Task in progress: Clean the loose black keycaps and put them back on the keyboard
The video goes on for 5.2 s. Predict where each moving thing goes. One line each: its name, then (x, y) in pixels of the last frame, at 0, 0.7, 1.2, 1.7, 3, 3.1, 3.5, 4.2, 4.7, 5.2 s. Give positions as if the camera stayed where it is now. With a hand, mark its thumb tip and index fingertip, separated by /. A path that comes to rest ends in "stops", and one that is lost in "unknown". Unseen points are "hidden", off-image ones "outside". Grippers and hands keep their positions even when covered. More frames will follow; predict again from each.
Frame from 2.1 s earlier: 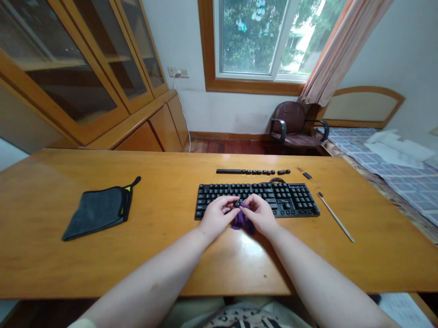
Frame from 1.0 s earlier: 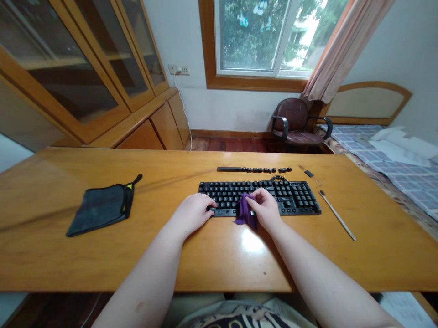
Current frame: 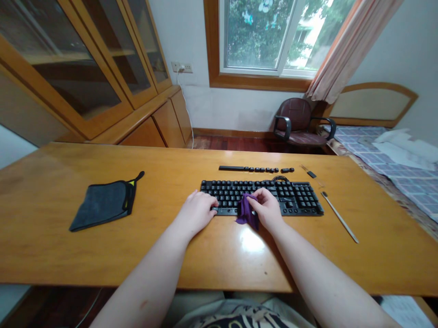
long black spacebar keycap: (231, 168) (231, 168) (231, 168) (231, 168) (231, 168) (231, 168) (231, 168) (231, 168) (234, 168) (229, 158)
left hand: (214, 211)/(217, 209) (215, 211)/(218, 209) (215, 212)/(218, 211) (215, 211)/(218, 209) (216, 212)/(218, 210) (216, 212)/(218, 209) (218, 208)/(218, 193) (220, 202)/(219, 183) (226, 172)/(226, 168) (221, 166)/(220, 163)

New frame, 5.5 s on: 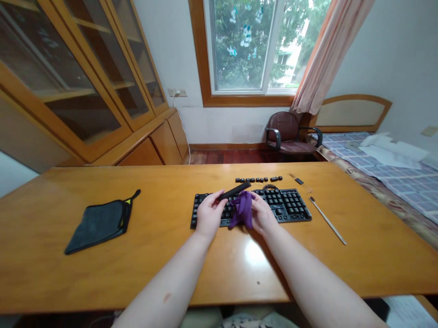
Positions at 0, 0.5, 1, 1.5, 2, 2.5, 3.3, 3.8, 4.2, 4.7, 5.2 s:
purple cloth: (243, 210) (240, 212) (240, 209) (239, 212) (236, 210) (239, 209) (238, 206) (239, 205) (244, 203) (243, 204) (252, 198)
long black spacebar keycap: (235, 190) (241, 196) (243, 196) (244, 197) (243, 196) (243, 193) (230, 203) (230, 203) (233, 197) (234, 199) (235, 195)
left hand: (225, 198)/(224, 190) (232, 204)/(232, 198) (231, 204)/(228, 198) (232, 204)/(229, 198) (233, 204)/(230, 198) (231, 201)/(230, 198) (233, 207)/(232, 199) (232, 206)/(232, 200) (227, 201)/(225, 195) (229, 202)/(228, 197) (225, 198)/(222, 194)
right hand: (247, 199)/(246, 194) (242, 206)/(243, 195) (242, 206)/(245, 195) (245, 205)/(248, 198) (243, 207)/(241, 200) (247, 201)/(243, 197) (242, 208)/(236, 202) (243, 207)/(236, 200) (247, 203)/(241, 197) (247, 203)/(241, 198) (252, 196)/(248, 189)

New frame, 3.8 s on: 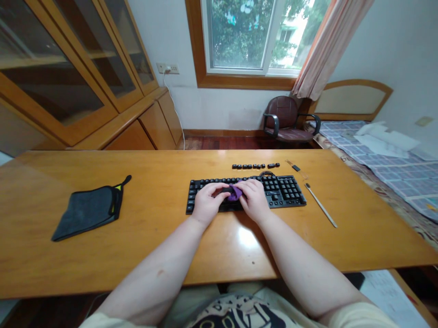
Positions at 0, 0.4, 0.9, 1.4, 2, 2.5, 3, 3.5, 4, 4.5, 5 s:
purple cloth: (235, 191) (240, 189) (239, 190) (249, 185) (248, 193) (238, 200) (237, 195) (239, 195) (246, 193) (245, 192) (246, 198)
long black spacebar keycap: (227, 190) (229, 184) (231, 186) (232, 182) (234, 183) (224, 184) (230, 197) (236, 190) (237, 192) (236, 191) (237, 195)
left hand: (228, 193)/(228, 187) (223, 187)/(220, 182) (225, 189)/(224, 183) (220, 185)/(218, 180) (220, 185)/(218, 182) (213, 180)/(215, 179) (238, 203)/(239, 193) stops
right hand: (239, 194)/(232, 187) (243, 190)/(237, 183) (243, 189)/(237, 184) (249, 182)/(245, 176) (250, 180)/(244, 179) (243, 186)/(239, 183) (237, 195)/(234, 189) (238, 193)/(237, 186) (246, 187)/(243, 185) (251, 183)/(244, 187) (248, 185)/(242, 188)

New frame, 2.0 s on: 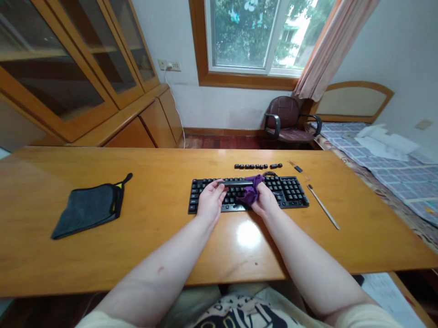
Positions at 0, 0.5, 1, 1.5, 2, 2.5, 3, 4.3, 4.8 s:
purple cloth: (250, 193) (241, 200) (240, 196) (242, 195) (249, 193) (248, 193) (249, 198) (239, 194) (241, 190)
long black spacebar keycap: (237, 183) (227, 184) (233, 197) (239, 191) (240, 192) (239, 192) (239, 195) (232, 195) (233, 195)
left hand: (223, 185)/(220, 181) (216, 180)/(217, 179) (241, 203)/(241, 194) (241, 203)/(241, 194) (242, 204)/(242, 194) (238, 202)/(239, 192) (239, 204)/(241, 195) (235, 198)/(235, 192) (238, 199)/(234, 194)
right hand: (253, 180)/(247, 180) (246, 186)/(242, 184) (240, 196)/(237, 189) (241, 194)/(239, 187) (249, 188)/(246, 186) (254, 183)/(247, 187) (251, 186)/(245, 188) (245, 198)/(241, 192) (244, 194)/(238, 191)

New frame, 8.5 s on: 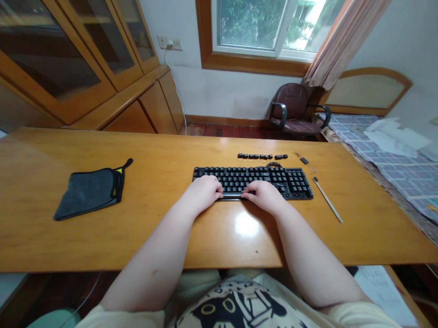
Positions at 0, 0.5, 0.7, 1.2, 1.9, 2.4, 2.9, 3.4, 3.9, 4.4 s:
purple cloth: hidden hidden hidden (266, 178) (261, 179) (259, 180) (255, 180) (252, 181) (248, 185) (248, 186)
long black spacebar keycap: (231, 195) (230, 195) (231, 195) (206, 196) stops
small black keycap: (240, 156) (240, 156) (240, 156) (240, 156) (240, 156) (240, 156) (244, 156) (252, 172) (251, 174) (250, 176)
black keyboard: (253, 183) (253, 183) (253, 183) (252, 184) (242, 184) stops
left hand: (222, 195)/(221, 195) (220, 196)/(221, 197) (222, 195)/(222, 197) (239, 200)/(240, 178) (229, 200)/(227, 175) (237, 158)/(237, 152) (239, 156)/(240, 154) (247, 176)/(247, 169) (244, 178)/(243, 171) (243, 179)/(248, 170)
right hand: (243, 195)/(243, 196) (242, 196)/(243, 197) (241, 194)/(242, 196) (261, 174)/(261, 172) (256, 176)/(260, 174) (248, 178)/(246, 177) (247, 179)/(244, 178) (256, 173)/(256, 169) (252, 175)/(247, 170) (248, 182)/(246, 175)

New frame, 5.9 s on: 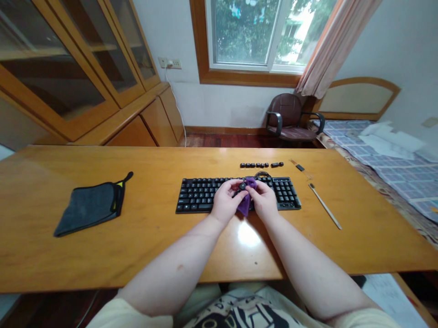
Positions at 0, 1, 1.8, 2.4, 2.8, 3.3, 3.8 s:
purple cloth: (246, 198) (245, 195) (244, 192) (247, 196) (253, 191) stops
small black keycap: (243, 186) (242, 185) hidden hidden (244, 185) (232, 184) (237, 204)
left hand: (245, 191)/(243, 182) (242, 188)/(240, 183) (241, 192)/(243, 182) (242, 195)/(245, 186) (245, 192)/(243, 181) (232, 188)/(237, 181) (234, 208)/(241, 201)
right hand: (247, 187)/(246, 184) (246, 188)/(243, 184) (244, 190)/(243, 186) (246, 188)/(246, 184) (252, 182)/(253, 180) (257, 180)/(258, 178) (260, 178)/(260, 177)

